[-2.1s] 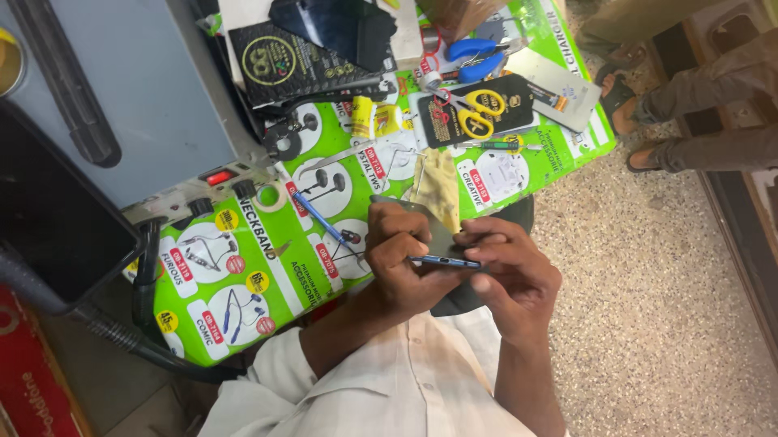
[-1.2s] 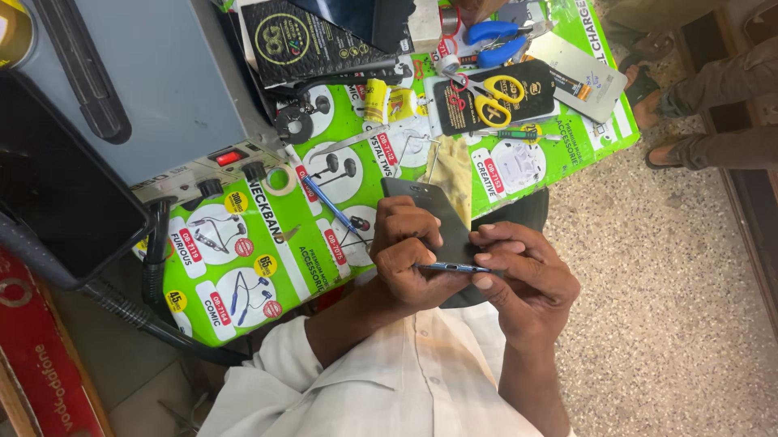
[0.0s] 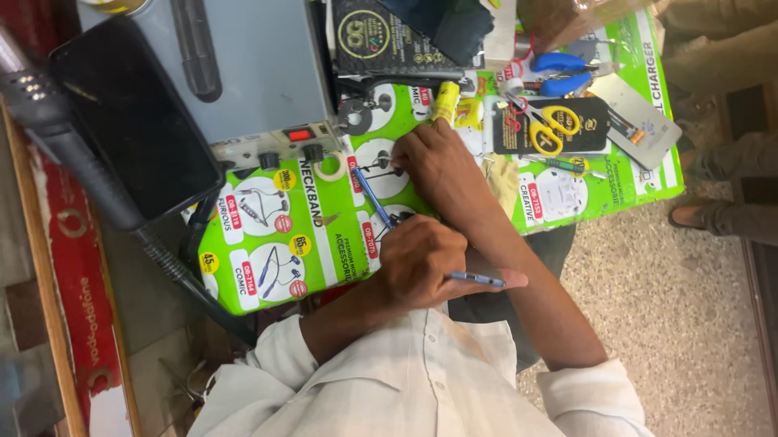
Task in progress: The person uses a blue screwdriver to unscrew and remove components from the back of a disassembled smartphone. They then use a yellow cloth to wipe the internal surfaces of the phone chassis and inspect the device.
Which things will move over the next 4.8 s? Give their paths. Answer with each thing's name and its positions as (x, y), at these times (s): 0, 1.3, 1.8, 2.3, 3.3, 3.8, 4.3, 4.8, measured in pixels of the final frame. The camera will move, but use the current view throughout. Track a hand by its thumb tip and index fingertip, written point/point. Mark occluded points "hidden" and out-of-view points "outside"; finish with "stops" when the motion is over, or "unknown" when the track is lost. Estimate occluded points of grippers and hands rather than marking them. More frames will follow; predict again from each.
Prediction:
blue smartphone: (462, 269) (456, 237) (457, 238) (456, 237) (448, 233) stops
metal tweezers: hidden (506, 286) (502, 284) (496, 272) (494, 278) (499, 290) (491, 281) (484, 272)
left hand: (515, 288)/(459, 260) (506, 260)/(451, 240) (506, 258)/(455, 241) (509, 260)/(457, 239) (499, 259)/(447, 235) (501, 260)/(446, 243) (503, 265)/(450, 244) (484, 254)/(446, 238)
right hand: (401, 162)/(400, 157) (505, 283)/(515, 273) (508, 280)/(514, 269) (520, 280)/(514, 265) (497, 278)/(506, 270) (518, 288)/(519, 278) (510, 293)/(507, 276) (505, 276)/(489, 263)

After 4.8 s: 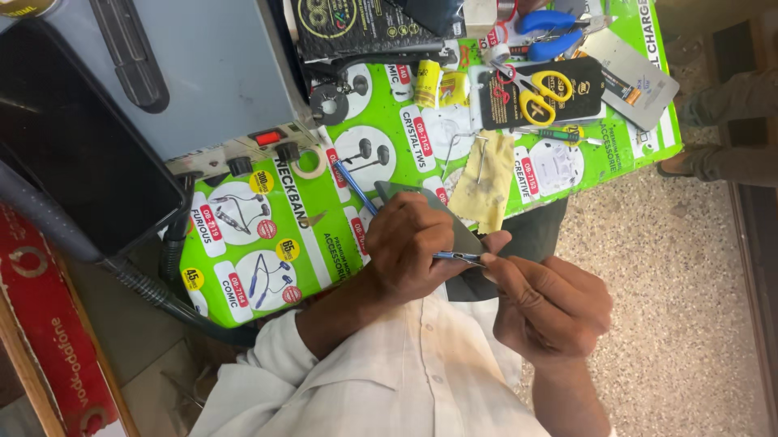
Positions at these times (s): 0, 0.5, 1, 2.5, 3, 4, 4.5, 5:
metal tweezers: (489, 265) (556, 266) (619, 267) (542, 283) (542, 283) (527, 265) (532, 268) (536, 275)
left hand: (487, 244)/(446, 233) (503, 241)/(446, 237) (507, 240)/(449, 241) (498, 248)/(453, 234) (498, 246)/(454, 234) (501, 250)/(451, 226) (495, 249)/(449, 229) (495, 250)/(451, 229)
right hand: (510, 264)/(494, 254) (541, 246)/(539, 230) (625, 310)/(640, 249) (505, 277)/(534, 274) (503, 276)/(533, 273) (490, 277)/(514, 263) (507, 285)/(521, 270) (508, 286)/(524, 271)

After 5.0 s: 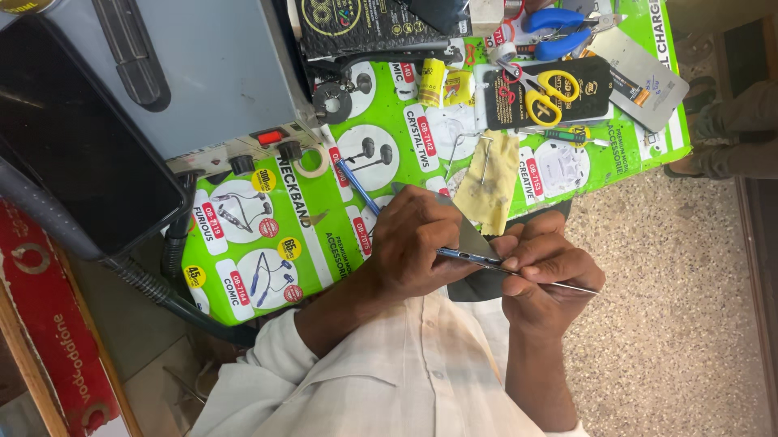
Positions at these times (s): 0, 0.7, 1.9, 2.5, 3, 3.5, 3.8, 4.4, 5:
metal tweezers: (539, 279) (533, 286) (535, 300) (549, 301) (562, 302) (555, 299) (547, 298) (523, 290) (545, 294)
left hand: (498, 254)/(453, 232) (498, 254)/(452, 239) (496, 256)/(455, 242) (509, 251)/(457, 230) (508, 240)/(464, 237) (501, 241)/(463, 242) (500, 249)/(462, 237) (511, 261)/(473, 244) (498, 256)/(474, 236)
right hand: (510, 291)/(527, 275) (480, 284)/(514, 277) (491, 286)/(523, 287) (573, 249)/(559, 252) (524, 304)/(554, 290) (510, 302)/(540, 287) (489, 285)/(529, 283) (498, 308)/(517, 293) (515, 296)/(540, 289)

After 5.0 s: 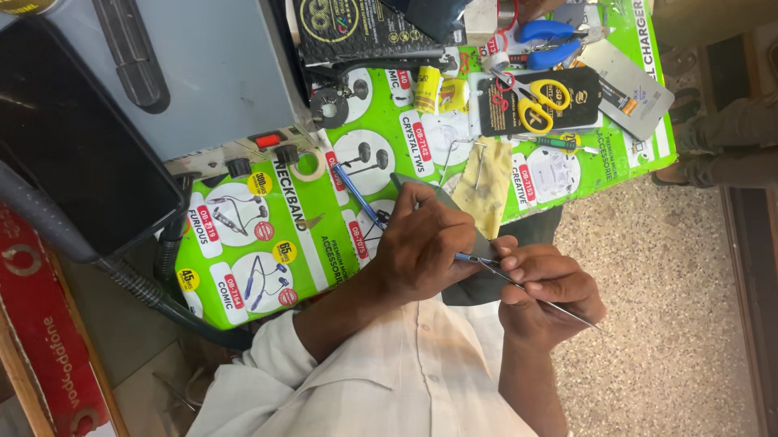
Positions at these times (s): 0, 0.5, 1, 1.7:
blue smartphone: (458, 227) (460, 229) (460, 229) (409, 189)
metal tweezers: (537, 296) (533, 289) (518, 263) hidden
left hand: (491, 259)/(468, 239) (497, 251)/(464, 237) (504, 254)/(461, 238) (373, 250)/(419, 210)
right hand: (509, 299)/(533, 291) (483, 276)/(515, 278) (506, 277)/(519, 262) (498, 139)/(520, 112)

